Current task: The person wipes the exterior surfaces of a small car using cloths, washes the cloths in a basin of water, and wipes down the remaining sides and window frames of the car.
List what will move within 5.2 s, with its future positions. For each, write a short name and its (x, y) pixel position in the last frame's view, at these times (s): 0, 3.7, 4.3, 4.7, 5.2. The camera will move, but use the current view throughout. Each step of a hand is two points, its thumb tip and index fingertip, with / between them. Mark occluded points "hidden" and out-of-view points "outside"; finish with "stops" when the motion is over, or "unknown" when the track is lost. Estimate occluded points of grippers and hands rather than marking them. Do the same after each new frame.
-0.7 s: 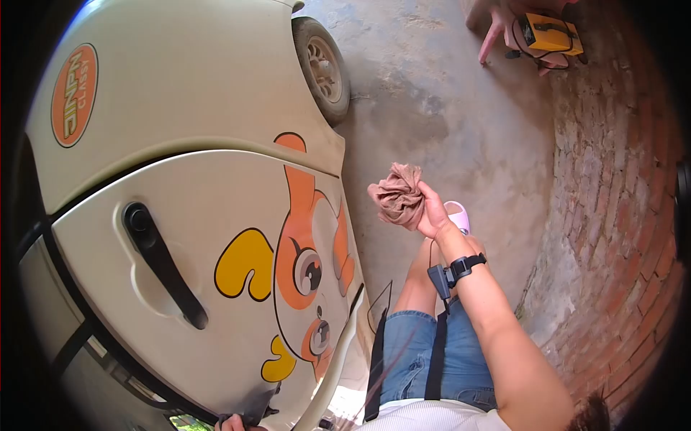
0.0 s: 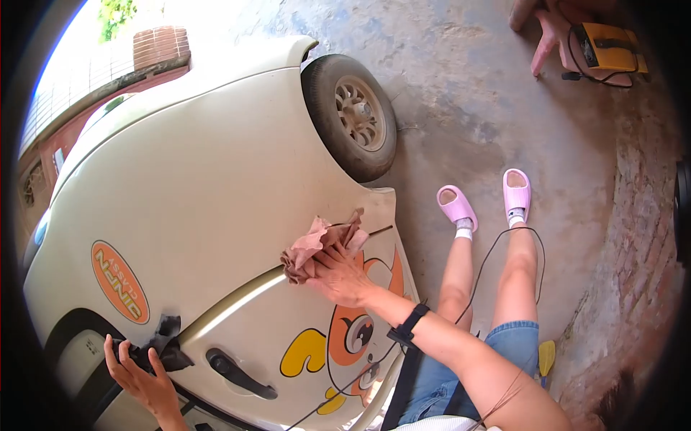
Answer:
pink cloth: (321, 246) hidden (305, 208) (216, 206) (120, 189)

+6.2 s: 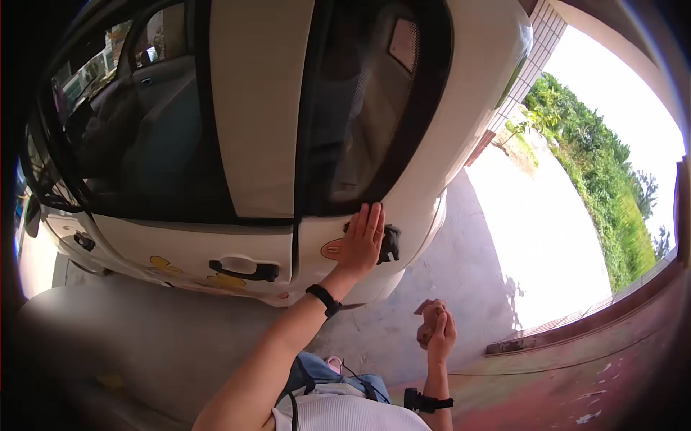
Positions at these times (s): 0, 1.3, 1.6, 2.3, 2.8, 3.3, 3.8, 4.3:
pink cloth: (430, 321) (427, 290) (432, 298) (439, 295) (444, 307) (428, 317) (439, 336) (448, 367)
dark gray cloth: (383, 242) (435, 37) (361, 227) (505, 33) outside (391, 210) (459, 159) (420, 105)
left hand: (379, 233)/(379, 208) (438, 41)/outside (369, 213)/(376, 188) (516, 47)/(520, 12) outside (382, 212)/(406, 199) (449, 160)/(470, 137) (419, 120)/(449, 97)
right hand: (443, 311)/(438, 305) (439, 276)/(431, 274) (445, 283)/(437, 282) (451, 283)/(441, 280) (456, 295)/(448, 292) (444, 309)/(434, 305) (454, 332)/(445, 330) (463, 359)/(454, 357)

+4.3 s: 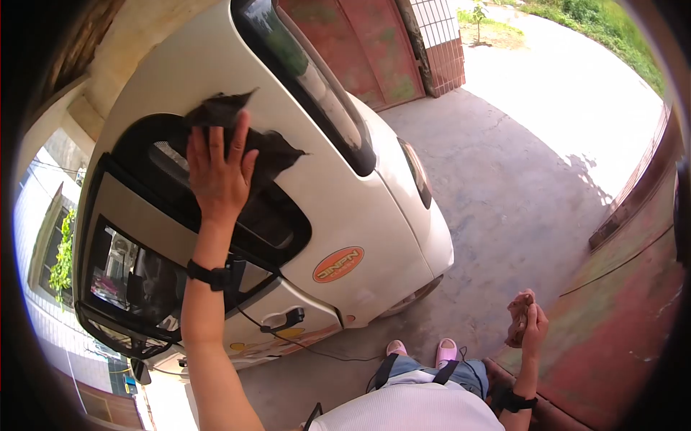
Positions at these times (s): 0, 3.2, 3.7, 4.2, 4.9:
pink cloth: (519, 317) hidden hidden hidden (274, 367)
dark gray cloth: (246, 145) (88, 213) (83, 271) (85, 295) (92, 212)
left hand: (263, 149)/(256, 115) (87, 222)/(83, 198) unknown
right hand: (533, 301)/(523, 301) (277, 324)/(287, 321) unknown

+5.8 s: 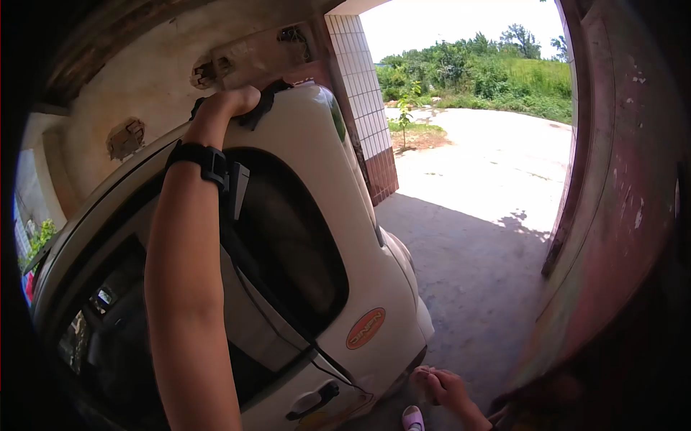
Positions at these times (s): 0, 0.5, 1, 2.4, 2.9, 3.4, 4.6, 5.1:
pink cloth: (424, 384) (436, 338) (483, 253) (366, 253) (290, 95) (352, 183) (312, 110) (276, 91)
dark gray cloth: (257, 102) (348, 104) (435, 207) (365, 280) (307, 142) (341, 202) (315, 95) (275, 105)
left hand: (251, 90)/(244, 86) (366, 99)/(356, 103) (425, 169)/(423, 176) (438, 316)/(423, 303) (474, 341)/(465, 339) (441, 322)/(431, 316) (293, 100)/(275, 93) (290, 100)/(276, 93)
right hand: (429, 373)/(426, 370) (443, 326)/(435, 325) (504, 237)/(482, 233) (379, 273)/(370, 275) (292, 132)/(283, 113) (357, 205)/(355, 196) (322, 123)/(302, 117) (272, 85)/(262, 93)

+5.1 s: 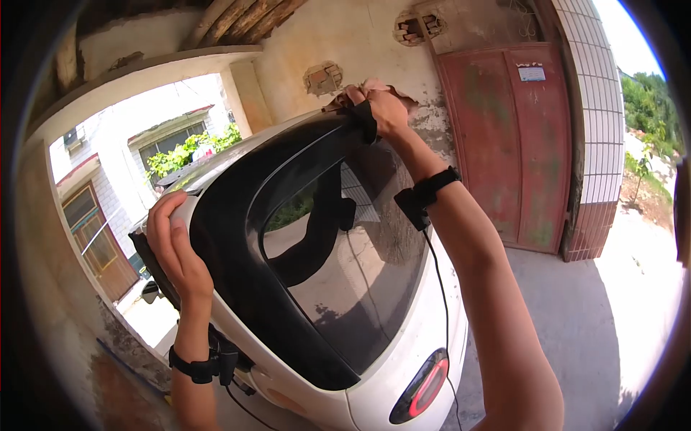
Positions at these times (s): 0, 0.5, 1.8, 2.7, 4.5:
pink cloth: (370, 95) (279, 143) (393, 101) (404, 118) (412, 244)
dark gray cloth: (365, 119) (299, 202) (396, 112) (410, 107) (401, 243)
left hand: (175, 218)/(181, 195) (151, 229)/(139, 198) (266, 247)/(140, 272) (599, 232)/(579, 260) (274, 343)/(227, 368)
right hand: (348, 92)/(352, 97) (272, 178)/(273, 146) (400, 100)/(394, 103) (396, 124)/(392, 111) (420, 249)/(412, 246)

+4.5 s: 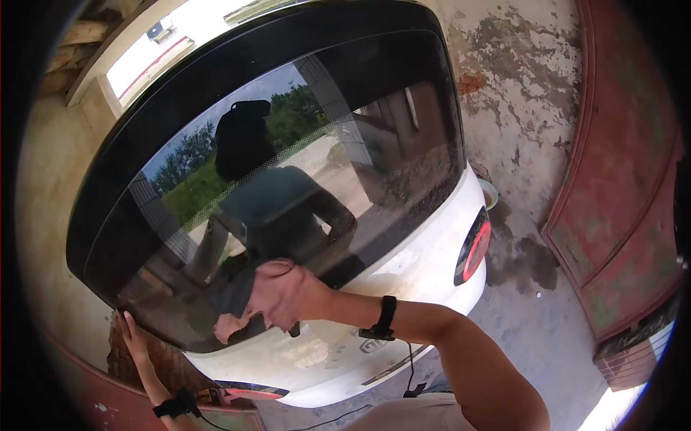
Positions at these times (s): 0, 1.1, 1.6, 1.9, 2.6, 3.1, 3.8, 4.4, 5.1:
pink cloth: (272, 295) (312, 316) (453, 235) (332, 345) (463, 208) (460, 124) (465, 160) (260, 186) (243, 332)
dark gray cloth: (238, 293) (276, 310) (429, 249) (288, 338) (432, 226) (447, 134) (454, 178) (208, 182) (230, 349)
left hand: (124, 310)/(118, 305) (115, 313)/(118, 304) (117, 312)/(116, 308) (113, 308)/(119, 305) (249, 280)/(230, 251) (317, 304)/(298, 283) (326, 305)/(306, 284) (315, 301)/(310, 282) (240, 389)/(221, 379)
right hand: (268, 311)/(268, 298) (304, 331)/(295, 318) (426, 247)/(437, 227) (330, 359)/(319, 353) (435, 226)/(442, 202) (447, 110)/(453, 111) (454, 149)/(456, 145) (270, 224)/(260, 211) (251, 356)/(239, 345)

